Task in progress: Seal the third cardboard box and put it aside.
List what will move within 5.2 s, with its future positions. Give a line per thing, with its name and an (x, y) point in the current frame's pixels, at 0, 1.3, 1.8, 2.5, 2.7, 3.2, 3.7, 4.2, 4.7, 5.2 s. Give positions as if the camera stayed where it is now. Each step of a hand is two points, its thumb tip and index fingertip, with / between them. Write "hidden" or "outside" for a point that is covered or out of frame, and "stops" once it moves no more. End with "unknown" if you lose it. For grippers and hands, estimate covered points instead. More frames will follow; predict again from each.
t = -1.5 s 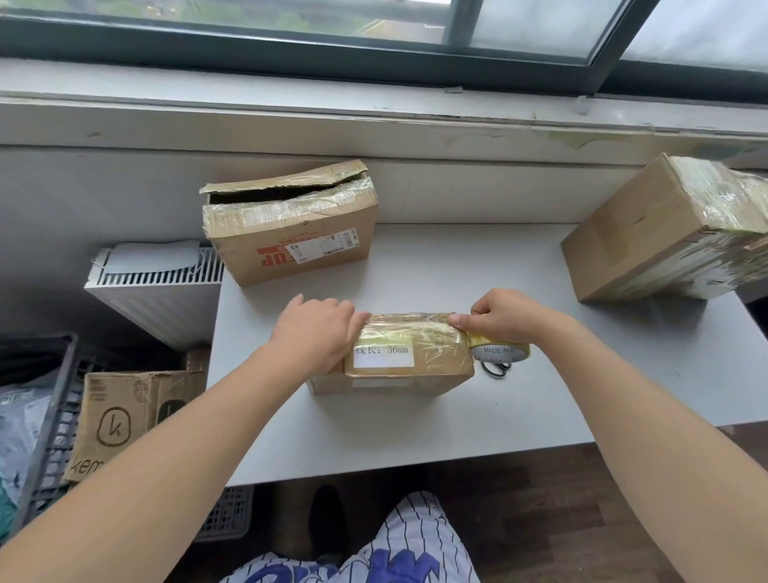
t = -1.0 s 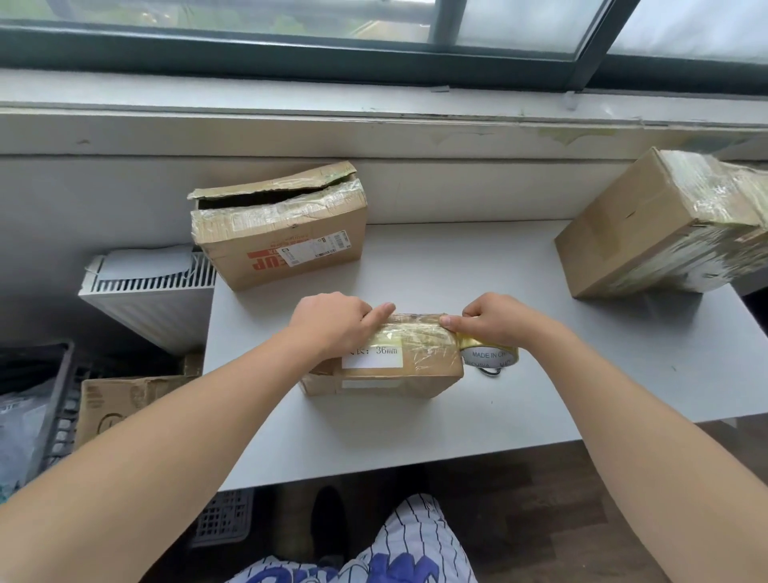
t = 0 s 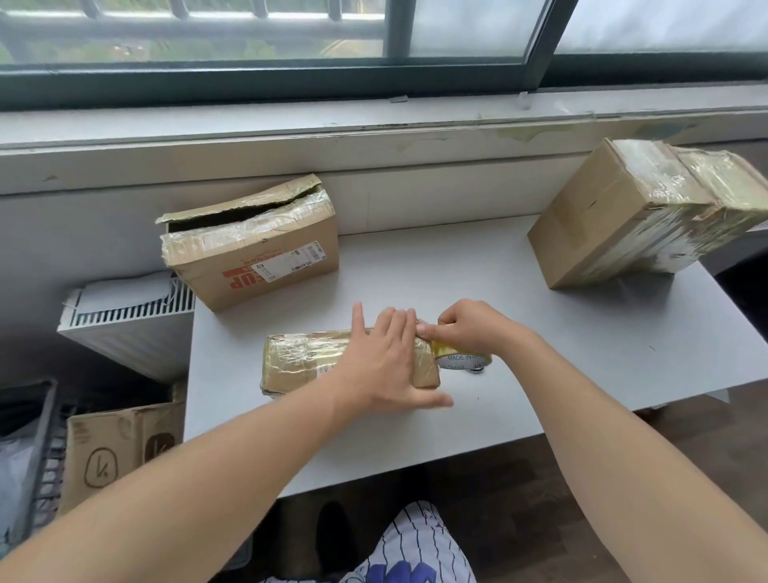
small taped cardboard box with white label: (346, 364) (349, 333) (348, 333) (348, 332) (350, 330) (347, 328) (344, 326) (372, 342) (342, 348) (343, 347)
roll of yellowish packing tape: (462, 356) (480, 286) (476, 285) (454, 318) (447, 324) (442, 329) (441, 328) (375, 305) (437, 305) (452, 297)
left hand: (447, 390)/(408, 309) (317, 382)/(299, 305) (317, 380)/(300, 301) (318, 380)/(319, 298) (344, 367)/(335, 287) (399, 343)/(376, 298) (410, 338)/(391, 281) (332, 369)/(324, 302) (296, 390)/(280, 334) (300, 389)/(281, 335)
right hand: (414, 327)/(464, 331) (426, 271)/(476, 261) (429, 263)/(475, 266) (414, 291)/(451, 302) (411, 293)/(446, 305) (408, 295)/(446, 307) (406, 296)/(443, 310) (347, 284)/(393, 292) (406, 292)/(444, 293) (411, 280)/(458, 270)

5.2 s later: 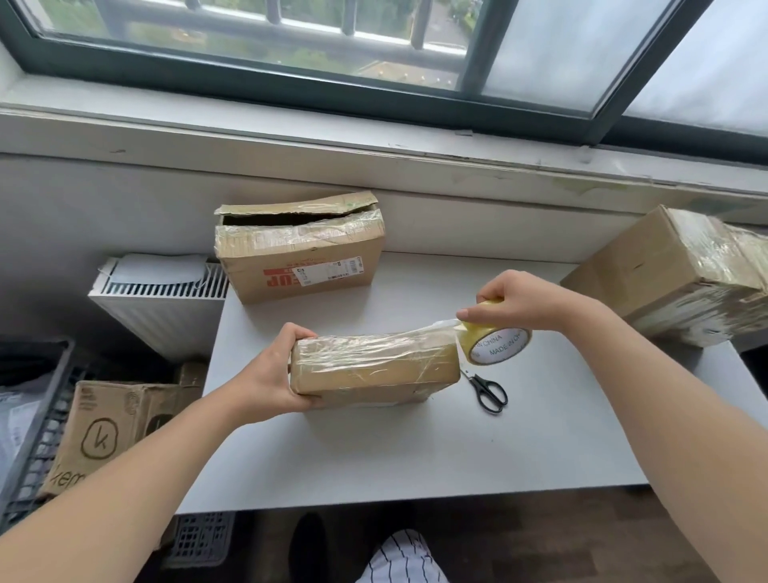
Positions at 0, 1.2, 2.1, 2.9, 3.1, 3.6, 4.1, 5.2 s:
small taped cardboard box with white label: (376, 368) (374, 363) (377, 363) (368, 373) (371, 364) (381, 351) (393, 346) (400, 345)
roll of yellowish packing tape: (496, 339) (463, 247) (484, 350) (480, 365) (480, 366) (492, 335) (439, 301) (494, 345)
left hand: (326, 403)/(317, 345) (323, 394)/(317, 338) (324, 400)/(317, 343) (451, 342)/(435, 339) (473, 342)/(442, 334) (459, 369)/(442, 313) (370, 367)/(361, 304) (367, 368)/(387, 309)
right hand: (457, 315)/(506, 313) (424, 242)/(480, 241) (450, 326)/(489, 339) (454, 333)/(486, 350) (455, 333)/(487, 352) (470, 300)/(511, 321) (402, 286)/(451, 293) (453, 310)/(498, 327)

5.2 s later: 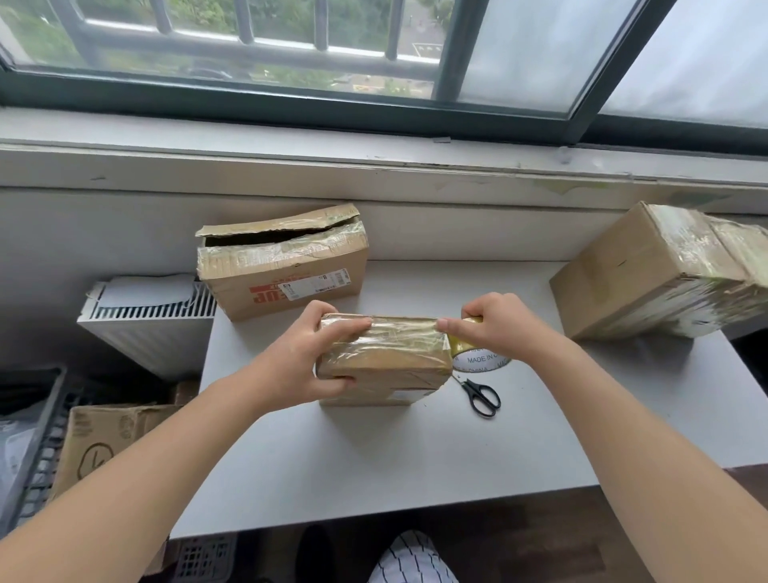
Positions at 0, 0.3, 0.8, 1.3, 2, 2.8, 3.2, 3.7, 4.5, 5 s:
small taped cardboard box with white label: (384, 358) (382, 354) (401, 347) (385, 370) (385, 368) (393, 363) (394, 367) (380, 375) (398, 370) (408, 371)
roll of yellowish packing tape: (479, 352) (477, 353) (453, 301) (374, 335) (441, 314) (369, 278) (293, 294) (245, 312) (417, 273) (462, 325)
left hand: (353, 383)/(369, 323) (421, 386)/(419, 305) (413, 371)/(392, 293) (343, 405)/(329, 345) (343, 395)/(325, 347) (359, 358)/(333, 339) (360, 361)/(334, 341) (361, 367)/(336, 336) (361, 367)/(338, 347) (370, 370)/(344, 351)
right hand: (436, 320)/(482, 334) (433, 318)/(473, 336) (446, 261)/(478, 290) (343, 335)/(387, 323) (398, 309)/(438, 296) (309, 275)/(352, 262) (235, 295)/(260, 279) (190, 309)/(204, 290) (367, 279)/(398, 263) (416, 321)/(454, 317)

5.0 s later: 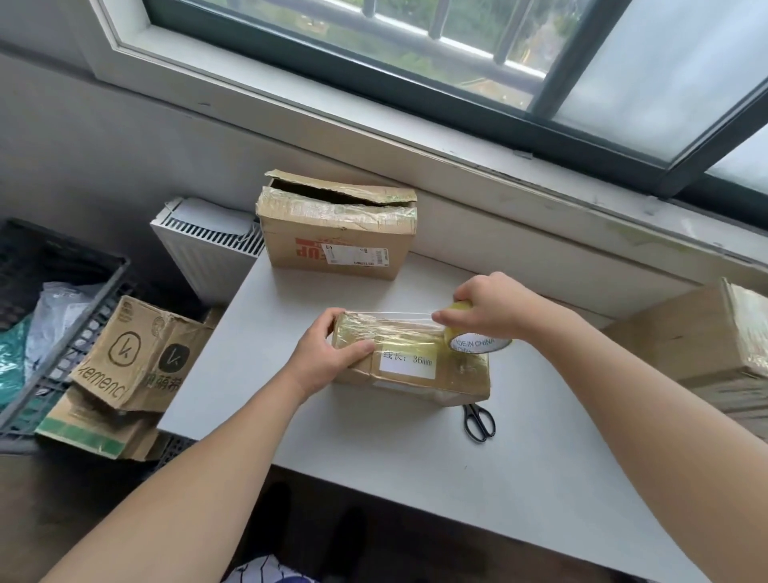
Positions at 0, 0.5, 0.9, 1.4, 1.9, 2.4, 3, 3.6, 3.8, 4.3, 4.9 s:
roll of yellowish packing tape: (478, 333) (473, 338) (515, 342) (521, 366) (534, 358) (519, 377) (516, 380) stops
left hand: (375, 344)/(358, 320) (368, 341)/(365, 305) (372, 342)/(369, 310) (372, 341)/(369, 309) (372, 339)/(368, 309) (373, 341)/(369, 309) (469, 388)/(439, 305) (481, 405)/(477, 321) (477, 404)/(473, 315) (441, 385)/(407, 285) (482, 412)/(488, 321)
right hand: (433, 313)/(472, 323) (446, 317)/(489, 331) (479, 318)/(521, 330) (484, 338)/(525, 354) (500, 324)/(536, 345) (486, 342)/(525, 363) (484, 341)/(516, 366) (485, 339)/(515, 363) (484, 339)/(513, 366) (484, 337)/(509, 363) (492, 339)/(520, 367)

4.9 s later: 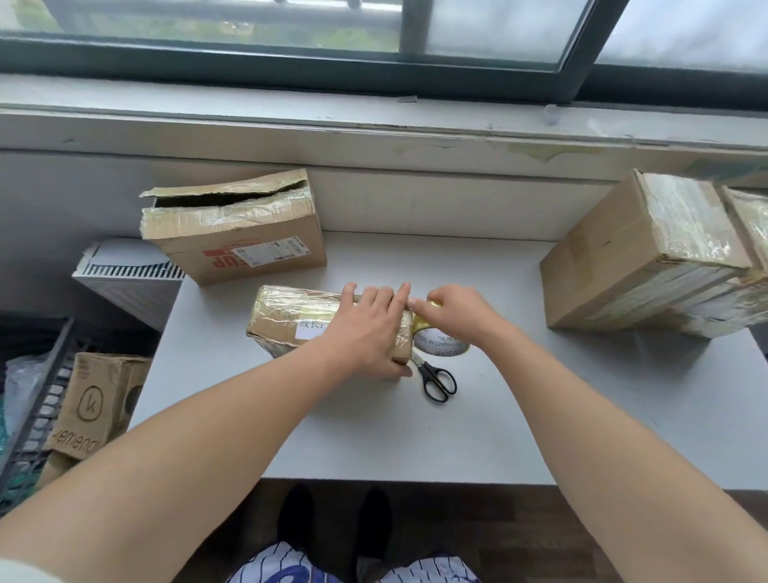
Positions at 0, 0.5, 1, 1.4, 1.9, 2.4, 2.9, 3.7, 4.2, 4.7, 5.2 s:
small taped cardboard box with white label: (330, 327) (378, 317) (347, 308) (338, 309) (314, 318) (315, 317) (315, 321) (315, 318) (327, 296) (328, 285) (333, 281)
roll of yellowish packing tape: (439, 335) (393, 270) (391, 267) (430, 282) (447, 274) (433, 272) (430, 284) (399, 323) (384, 365) (361, 375) (330, 383)
left hand: (415, 373)/(403, 281) (374, 342)/(364, 258) (324, 337)/(303, 250) (307, 337)/(288, 261) (276, 345)/(258, 275) (272, 348)/(263, 273) (275, 356)/(267, 280) (343, 344)/(335, 263) (302, 310)/(364, 252) (316, 315)/(356, 272) (342, 319)/(345, 265)
right hand: (409, 298)/(442, 319) (378, 231)/(409, 260) (353, 237)/(406, 247) (389, 254)/(439, 262) (405, 253)/(446, 256) (404, 252)/(440, 260) (402, 266)/(436, 274) (377, 295)/(398, 313) (384, 332)/(393, 362) (352, 373)/(357, 384) (322, 378)/(339, 391)

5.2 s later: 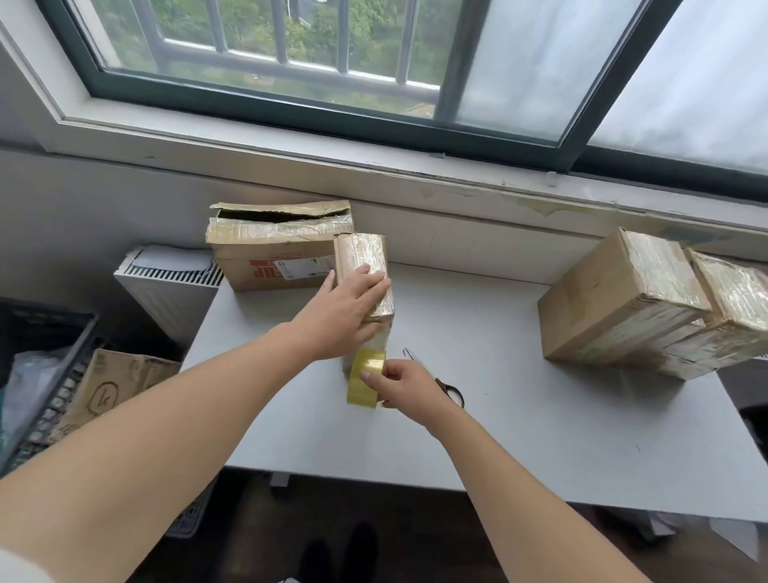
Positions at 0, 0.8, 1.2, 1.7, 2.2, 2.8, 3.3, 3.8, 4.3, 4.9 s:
roll of yellowish packing tape: (365, 377) (361, 370) (355, 371) (352, 375) (378, 366) (385, 367) (372, 353) (369, 359) (364, 360) (360, 369)
black-handled scissors: (442, 386) (442, 386) (442, 386) (442, 386) (442, 386) (441, 387) (441, 360) (440, 346) (443, 332) (442, 336)
left hand: (379, 323)/(386, 278) (376, 321)/(392, 300) (368, 324)/(398, 287) (349, 346)/(345, 339) (384, 337)/(384, 334) (388, 338)/(387, 334) (378, 325)/(381, 322) (377, 327)/(378, 326) (368, 327)/(373, 328) (363, 330)/(365, 333)
right hand: (360, 371)/(370, 387) (359, 363)/(367, 381) (355, 366)/(364, 384) (355, 365)/(354, 381) (427, 347)/(421, 359) (456, 399)/(462, 403) (455, 378)/(463, 386) (441, 354)/(456, 362) (443, 342)/(457, 351) (445, 345)/(460, 351)

